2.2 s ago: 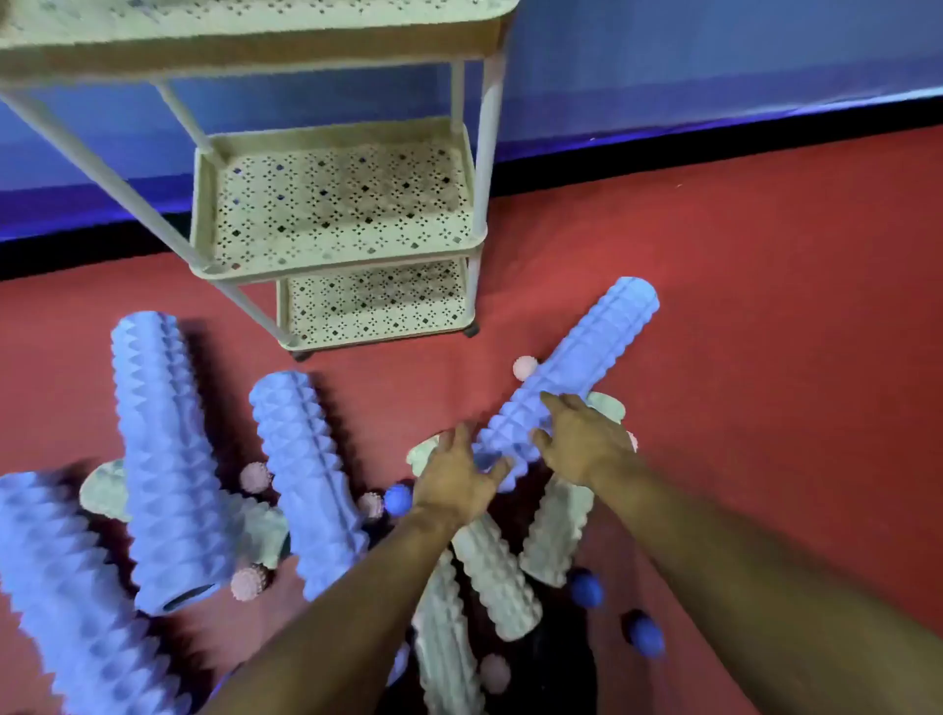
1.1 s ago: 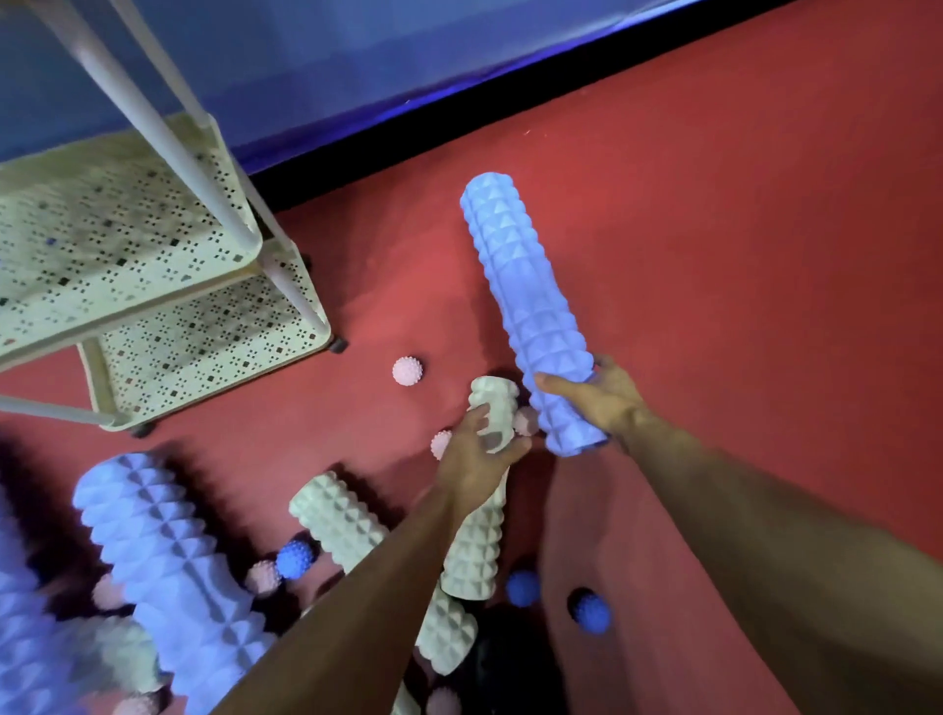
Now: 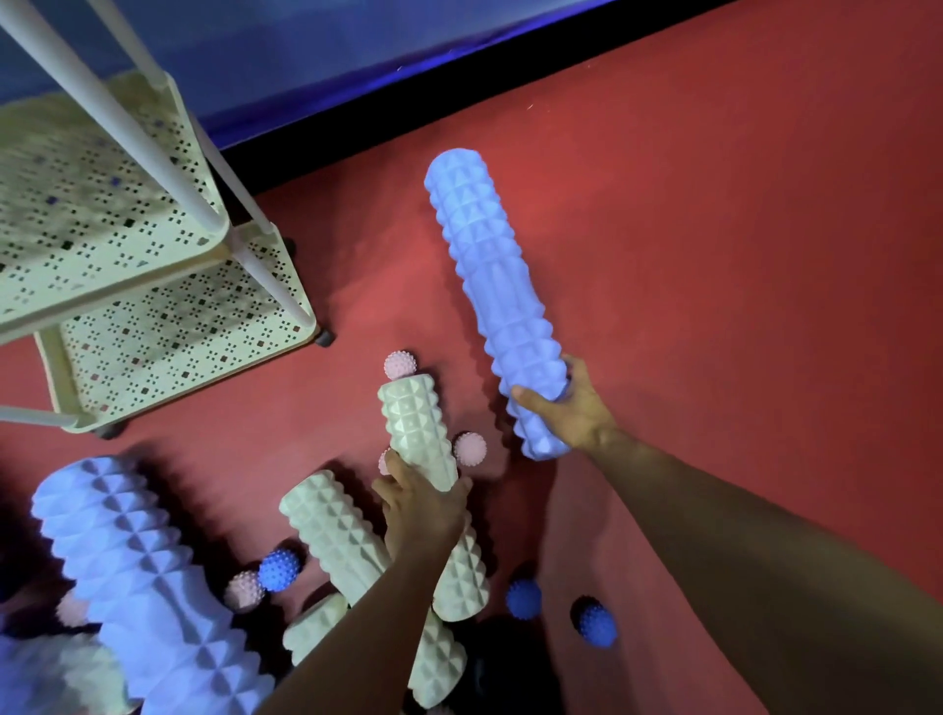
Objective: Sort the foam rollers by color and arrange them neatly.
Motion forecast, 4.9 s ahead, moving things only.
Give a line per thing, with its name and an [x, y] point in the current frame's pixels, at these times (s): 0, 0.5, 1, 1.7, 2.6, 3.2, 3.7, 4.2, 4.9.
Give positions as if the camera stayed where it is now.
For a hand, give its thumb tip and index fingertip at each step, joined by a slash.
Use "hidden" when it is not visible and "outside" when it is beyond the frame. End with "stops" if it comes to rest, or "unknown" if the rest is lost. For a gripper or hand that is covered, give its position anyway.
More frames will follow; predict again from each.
blue foam roller: [501, 295] [478, 319] [448, 293] [440, 298] stops
blue foam roller: [152, 604] [152, 604] [152, 604] [152, 604] [152, 604] [166, 633] [115, 683] [334, 623] [282, 244]
pale green foam roller: [435, 489] [435, 493] [442, 493] [445, 515] stops
left hand: [472, 478]/[389, 454] [474, 477]/[399, 444] [467, 482]/[398, 448] [130, 610]/[69, 579] [25, 700]/outside [248, 704]/[199, 714] outside outside/[312, 671] [373, 434]/[382, 397]
right hand: [507, 391]/[543, 366] [498, 414]/[539, 379] [473, 382]/[517, 338] [142, 548]/[199, 400] outside outside outside [127, 604]/[230, 444] [273, 622]/[448, 349]

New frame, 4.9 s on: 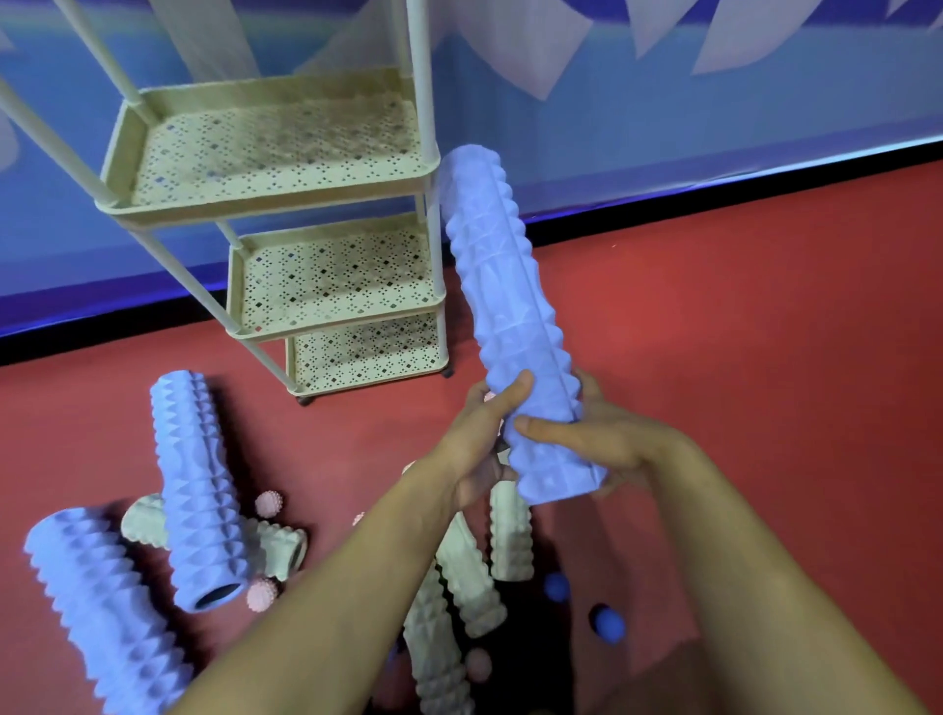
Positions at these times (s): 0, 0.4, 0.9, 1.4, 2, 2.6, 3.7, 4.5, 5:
blue foam roller: [537, 356] [537, 356] [537, 356] [538, 359] [532, 367] [533, 372] [545, 374] stops
blue foam roller: [511, 310] [551, 285] [613, 317] [581, 348] [575, 368] [574, 363] [590, 372] stops
left hand: [542, 379]/[527, 381] [555, 354]/[543, 347] [556, 395]/[545, 378] [574, 436]/[566, 405] [564, 462]/[561, 426] [561, 466]/[563, 431] [468, 430]/[459, 387] [184, 514]/[133, 518] [220, 531]/[200, 543]
right hand: [510, 422]/[558, 369] [543, 391]/[553, 391] [608, 382]/[648, 387] [592, 412]/[630, 402] [598, 438]/[624, 425] [594, 433]/[623, 415] [515, 405]/[528, 369] [200, 520]/[207, 454] [203, 483]/[215, 416]

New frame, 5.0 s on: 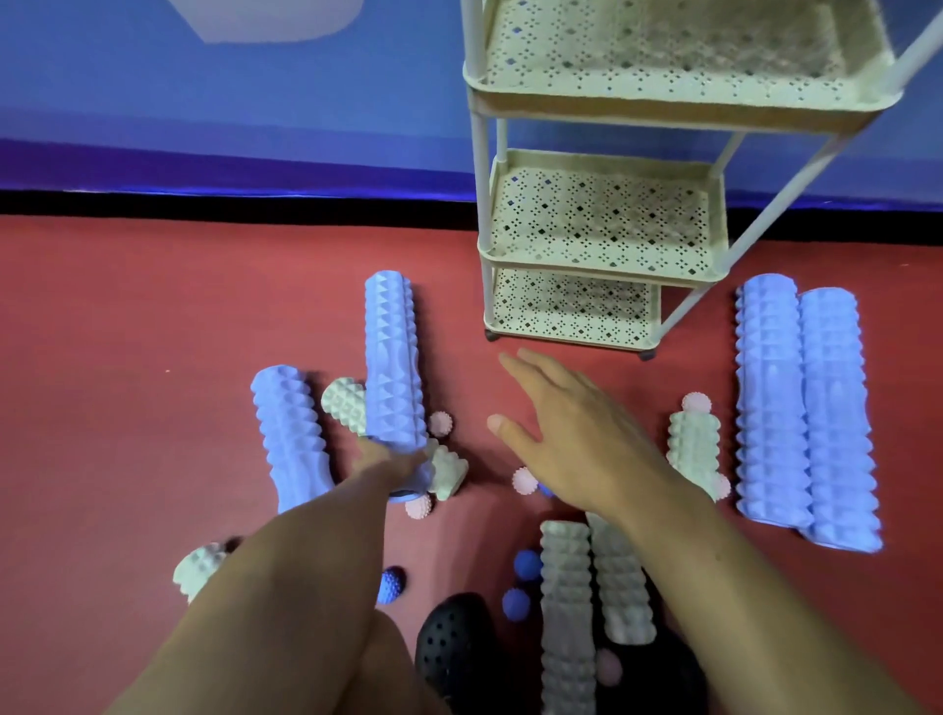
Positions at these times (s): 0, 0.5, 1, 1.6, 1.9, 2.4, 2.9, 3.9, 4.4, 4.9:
blue foam roller: [395, 380] [382, 335] [316, 159] hidden hidden hidden outside [898, 415] stops
left hand: [415, 440]/[391, 441] [415, 391]/[414, 406] [449, 390]/[433, 358] unknown
right hand: [492, 412]/[504, 343] [505, 400]/[513, 325] [522, 419]/[550, 261] unknown

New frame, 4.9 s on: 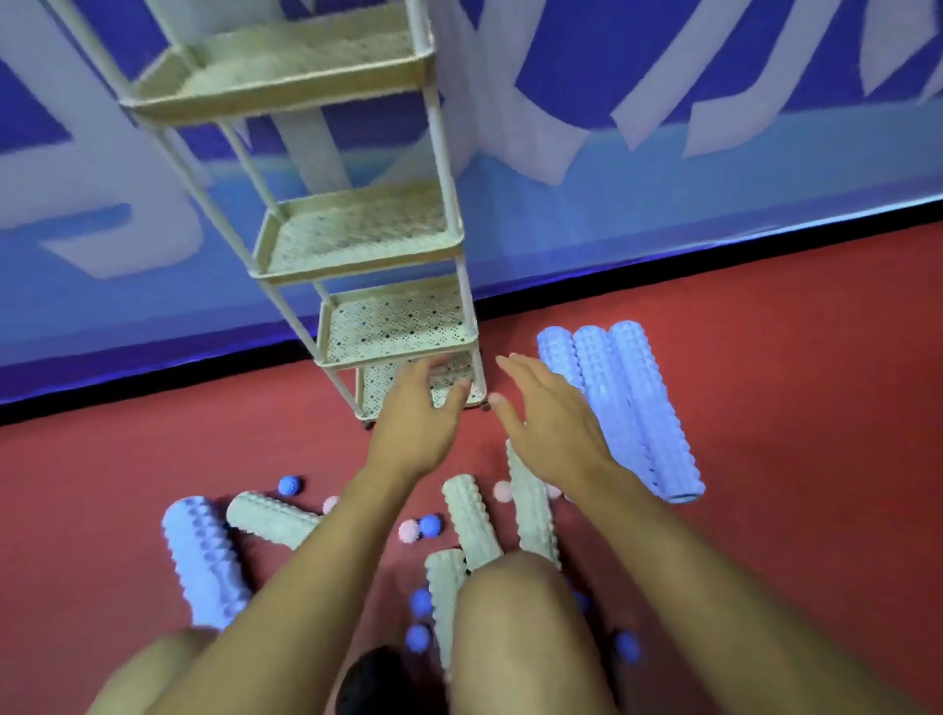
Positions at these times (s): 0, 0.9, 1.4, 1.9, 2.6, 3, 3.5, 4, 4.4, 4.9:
blue foam roller: [209, 568] [209, 568] [232, 588] [196, 572] [44, 329] [298, 140] [744, 202] [666, 314] [607, 358] [597, 373]
left hand: [466, 378]/[448, 358] [137, 661]/[121, 669] [267, 669]/[256, 697] [235, 635]/[246, 645] [126, 517]/[163, 497] [338, 516]/[299, 413] [710, 518]/[648, 408] [610, 392]/[611, 388] [597, 386]/[590, 374] [601, 389]/[592, 377]
right hand: [496, 394]/[502, 357] [90, 653]/[106, 614] [79, 623]/[95, 590] [79, 609]/[105, 583] [66, 474]/[113, 435] [174, 429]/[344, 316] [663, 421]/[785, 332] [640, 404]/[693, 403] [608, 416]/[651, 417] [590, 419]/[628, 431]

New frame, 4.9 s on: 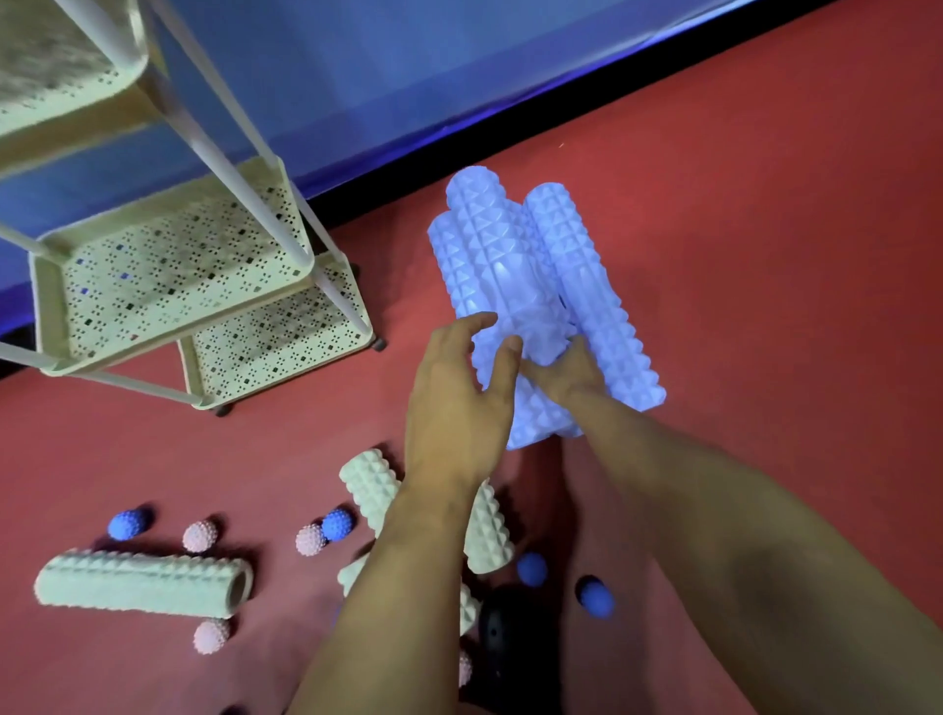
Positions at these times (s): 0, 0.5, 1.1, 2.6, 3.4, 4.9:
blue foam roller: [510, 280] [516, 285] [526, 316] stops
pale green foam roller: [482, 516] [482, 516] [482, 516] [482, 516] [457, 460] [632, 508]
blue spiky massage ball: [595, 597] [595, 597] [595, 597] [595, 597] [595, 594] [514, 610]
left hand: [513, 340]/[496, 315] [514, 335]/[493, 310] [503, 394]/[467, 347] outside [503, 499]/[468, 503] [593, 610]/[556, 528]
right hand: [510, 352]/[563, 347] [528, 358]/[577, 339] [581, 553]/[599, 496] outside/[611, 678] [582, 612]/[602, 582] [572, 527]/[565, 529]

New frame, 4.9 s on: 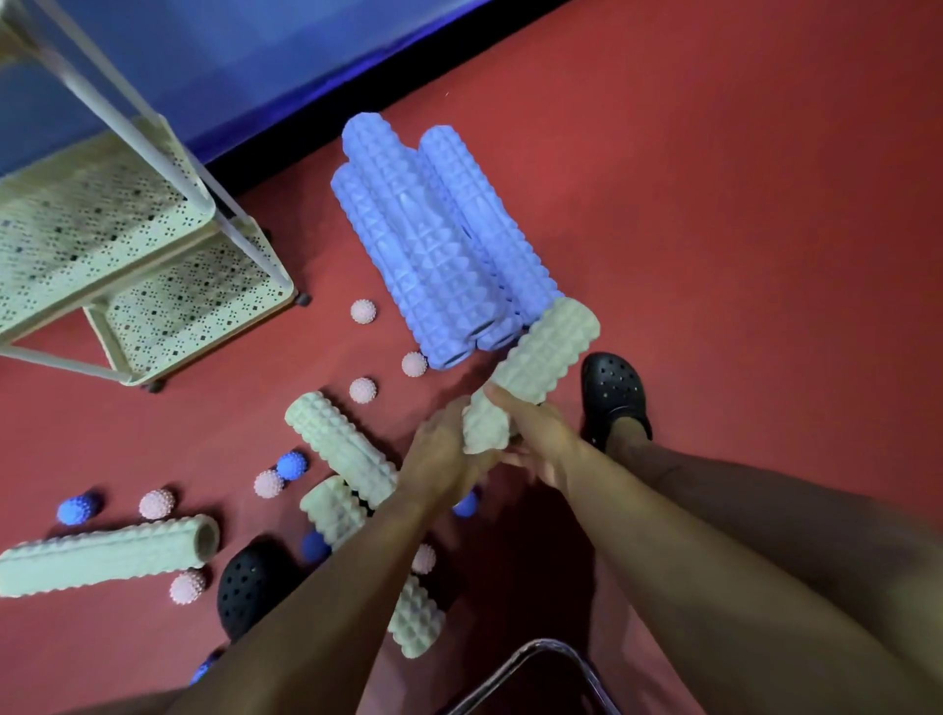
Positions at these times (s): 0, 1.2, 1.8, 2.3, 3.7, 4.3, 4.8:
blue foam roller: [494, 224] [494, 224] [508, 211] [478, 212] [492, 224] stops
pale green foam roller: [530, 372] [508, 360] stops
pale green foam roller: [354, 457] [355, 464] [355, 467] [355, 470] [438, 455] [562, 405] [550, 394]
left hand: [508, 451]/[475, 404] [378, 446]/[326, 467] [381, 444]/[328, 473] [375, 445]/[339, 475] [456, 435]/[444, 423] [443, 431]/[452, 427] [486, 467]/[465, 460]
right hand: [482, 391]/[483, 405] [490, 351]/[493, 373] [527, 277]/[567, 243] [500, 294]/[531, 261] [445, 408]/[419, 431] [546, 382]/[552, 409] [532, 366]/[551, 401]

